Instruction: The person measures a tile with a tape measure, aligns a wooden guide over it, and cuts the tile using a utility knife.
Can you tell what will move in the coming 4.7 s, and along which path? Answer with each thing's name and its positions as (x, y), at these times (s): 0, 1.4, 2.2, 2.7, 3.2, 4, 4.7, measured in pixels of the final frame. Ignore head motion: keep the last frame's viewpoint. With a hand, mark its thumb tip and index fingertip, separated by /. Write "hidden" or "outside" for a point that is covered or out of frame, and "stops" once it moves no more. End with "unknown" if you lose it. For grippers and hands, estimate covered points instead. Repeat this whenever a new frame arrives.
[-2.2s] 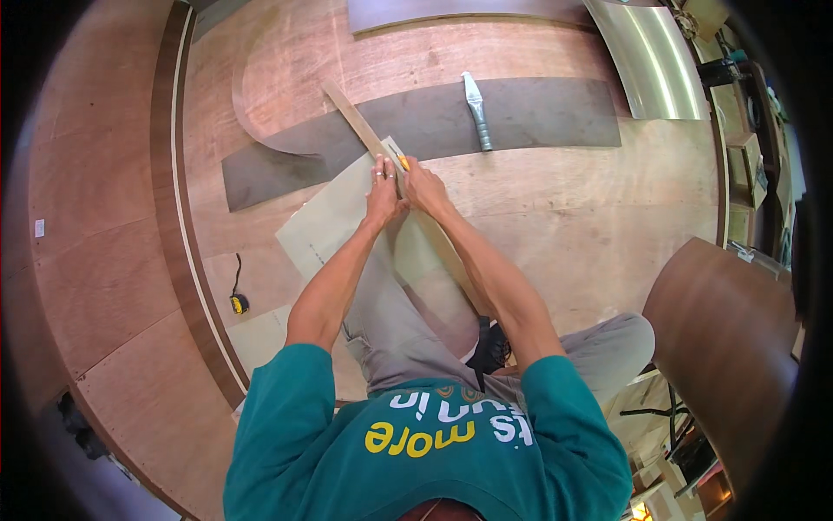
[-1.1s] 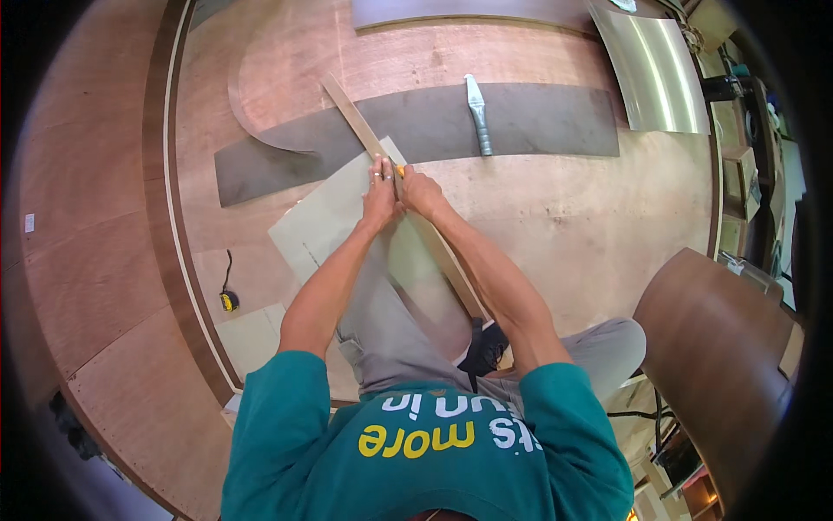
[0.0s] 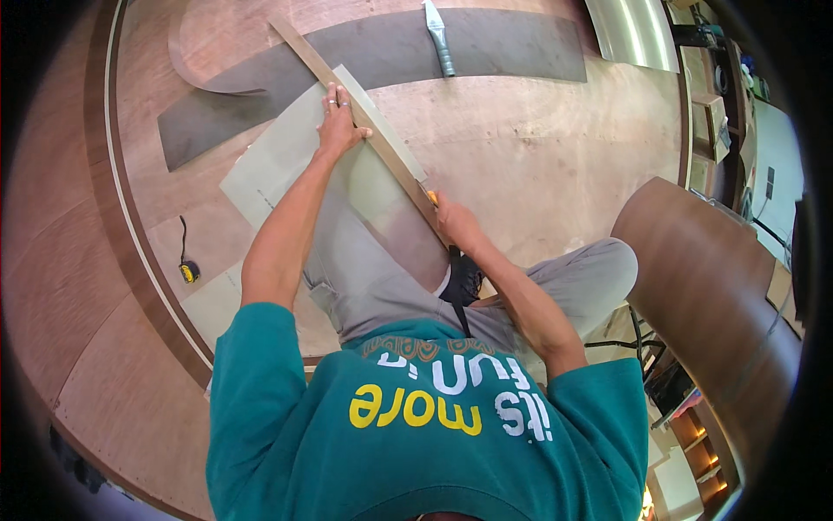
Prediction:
yellow utility knife: (431, 197) (351, 86) (397, 149) (426, 192) (439, 203) (353, 89) (365, 114)
right hand: (440, 208)/(441, 199) (347, 91)/(357, 92) (406, 163)/(406, 154) (433, 205)/(433, 194) (446, 214)/(445, 201) (351, 95)/(359, 90) (369, 126)/(375, 116)

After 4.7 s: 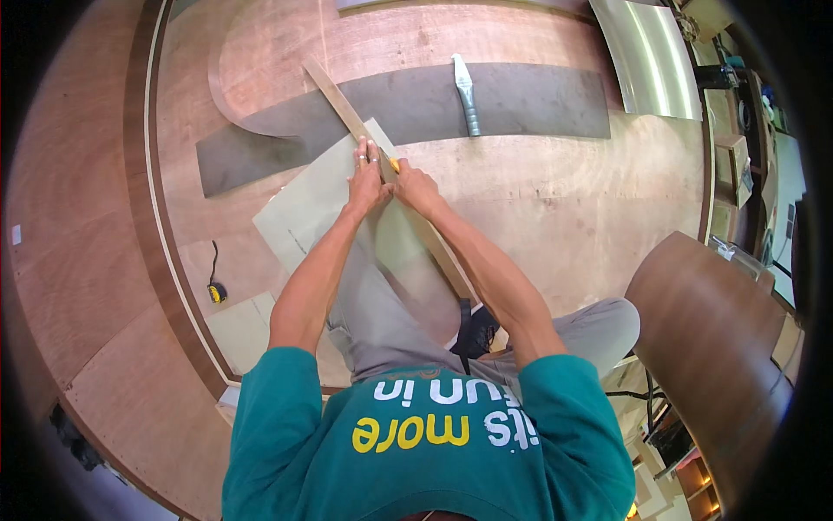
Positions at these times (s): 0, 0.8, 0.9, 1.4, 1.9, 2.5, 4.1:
yellow utility knife: (394, 165) (456, 250) (460, 256) (722, 167) (586, 178) (487, 194) (400, 170)
long wooden guide strip: (401, 199) (402, 203) (405, 206) (390, 207) (403, 248) (478, 192) (478, 192)
pale grey-green tile sheet: (320, 211) (320, 211) (320, 211) (320, 211) (320, 211) (320, 211) (340, 231)
left hand: (394, 187)/(371, 139) (399, 178)/(373, 130) (391, 182)/(367, 137) (399, 176)/(373, 132) (406, 209)/(396, 180) (324, 184)/(315, 157) (307, 229)/(297, 194)
right hand: (397, 178)/(404, 168) (462, 263)/(462, 251) (457, 272)/(459, 262) (719, 199)/(717, 170) unknown

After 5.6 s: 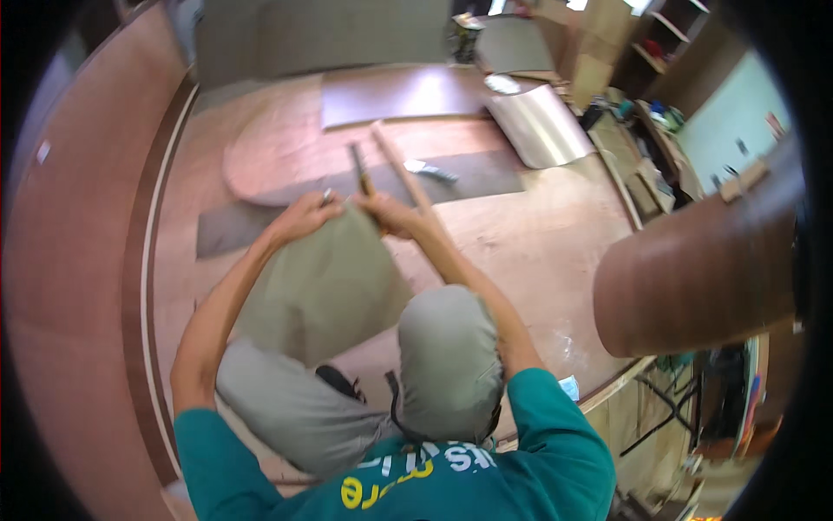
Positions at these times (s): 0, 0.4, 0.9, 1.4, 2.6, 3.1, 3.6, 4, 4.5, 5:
yellow utility knife: (367, 190) (373, 199) (369, 198) (376, 197) (370, 214) (371, 216) (368, 215) (366, 211) (366, 221) (358, 232)
pale grey-green tile sheet: (325, 280) (304, 292) (309, 285) (290, 277) (296, 278) (296, 277) (296, 275) (310, 274) (315, 278) (314, 287)
left hand: (334, 213)/(333, 215) (335, 207)/(336, 210) (337, 205)/(337, 210) (327, 203)/(324, 205) (333, 200)/(331, 201) (334, 200)/(332, 200) (334, 199)/(333, 198) (332, 198)/(332, 190) (337, 211)/(334, 208) (337, 221)/(334, 219)
right hand: (347, 197)/(343, 208) (360, 209)/(359, 220) (357, 209)/(355, 217) (365, 207)/(368, 204) (364, 223)/(370, 223) (365, 226)/(371, 226) (366, 226)/(375, 221) (364, 223)/(376, 220) (363, 235)/(373, 228) (358, 238)/(368, 240)

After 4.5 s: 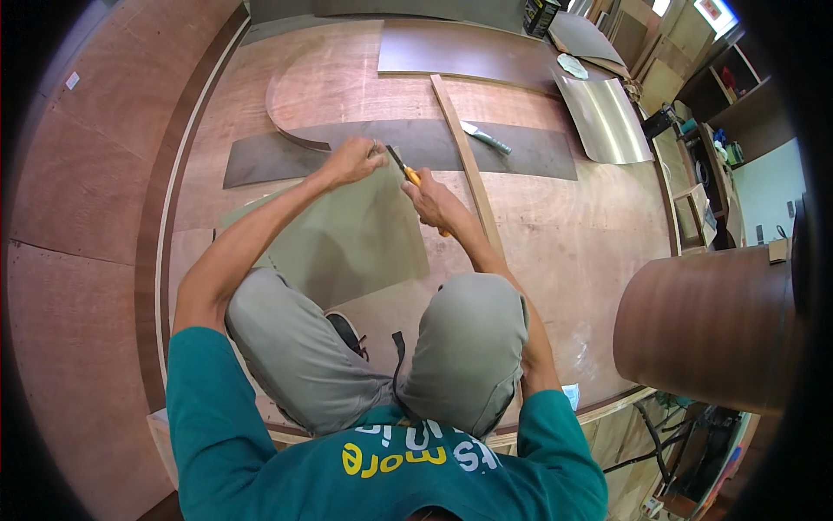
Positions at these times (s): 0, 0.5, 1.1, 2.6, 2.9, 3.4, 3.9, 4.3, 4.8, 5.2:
yellow utility knife: (411, 176) (400, 185) (395, 174) (417, 202) (396, 197) (395, 196) (402, 193) (390, 190) stops
left hand: (382, 159)/(379, 156) (380, 170)/(377, 167) (382, 174)/(380, 173) (360, 164)/(356, 163) (360, 170)/(355, 165) (361, 171)/(360, 164) (366, 170)/(363, 163) (371, 176)/(370, 166) (373, 176)/(365, 167) (375, 180)/(372, 163)
right hand: (405, 190)/(417, 185) (398, 192)/(409, 196) (390, 183)/(402, 188) (413, 206)/(423, 213) (396, 205)/(407, 207) (393, 202)/(403, 204) (396, 205)/(407, 202) (387, 196)/(399, 199) (390, 201)/(402, 202) (394, 201)/(406, 204)

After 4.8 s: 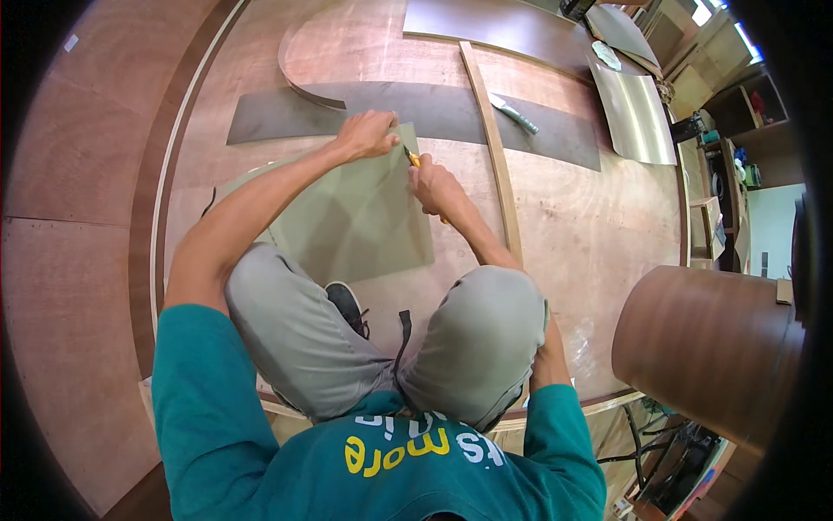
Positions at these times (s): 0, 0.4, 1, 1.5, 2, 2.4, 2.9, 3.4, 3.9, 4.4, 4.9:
yellow utility knife: (414, 160) (418, 161) (428, 158) (419, 170) (409, 172) (405, 176) (392, 169) (400, 183) (392, 182) (402, 190) (403, 196)
left hand: (398, 139)/(390, 128) (400, 143)/(398, 125) (405, 144)/(414, 132) (383, 143)/(392, 136) (379, 145)/(377, 144) (369, 143)/(367, 142) (368, 150)/(368, 148) (362, 151)/(363, 150) (363, 161)/(366, 155) (371, 165)/(371, 161) (368, 168)/(369, 163)
right hand: (414, 168)/(426, 170) (417, 169)/(430, 172) (429, 169)/(441, 176) (415, 183)/(426, 183) (407, 181)/(421, 180) (404, 184)/(417, 184) (390, 178)/(402, 178) (399, 190)/(411, 193) (389, 189)/(402, 190) (404, 210)/(410, 201) (403, 205)/(415, 204)

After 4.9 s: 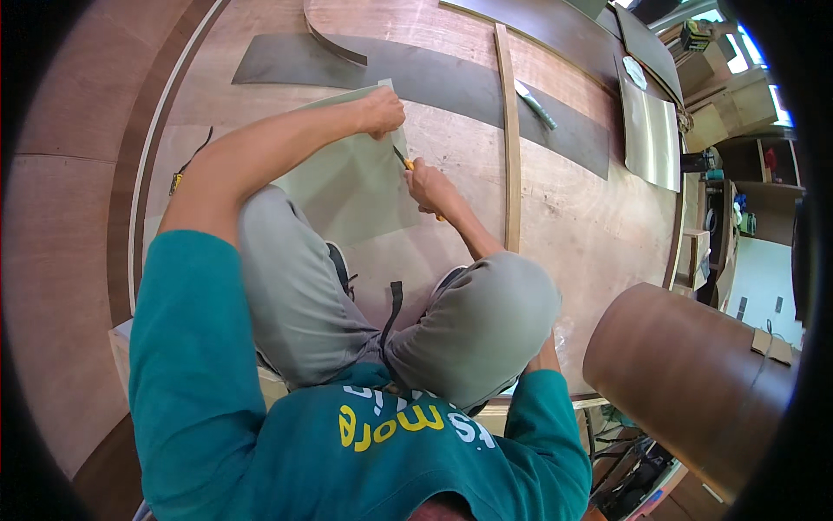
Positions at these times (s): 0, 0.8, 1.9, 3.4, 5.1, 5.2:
yellow utility knife: (409, 165) (408, 176) (415, 202) (407, 218) (423, 231) (428, 226)
pale grey-green tile sheet: (341, 173) (339, 170) (326, 169) (323, 165) (306, 146) (319, 151)
left hand: (378, 131)/(379, 126) (382, 157)/(384, 144) (371, 158)/(378, 151) (379, 190)/(384, 185) (361, 175)/(365, 169) (361, 177)/(366, 168)
right hand: (408, 174)/(419, 175) (405, 185)/(418, 185) (412, 211)/(425, 209) (405, 226)/(415, 223) (419, 237)/(426, 230) (428, 234)/(436, 226)

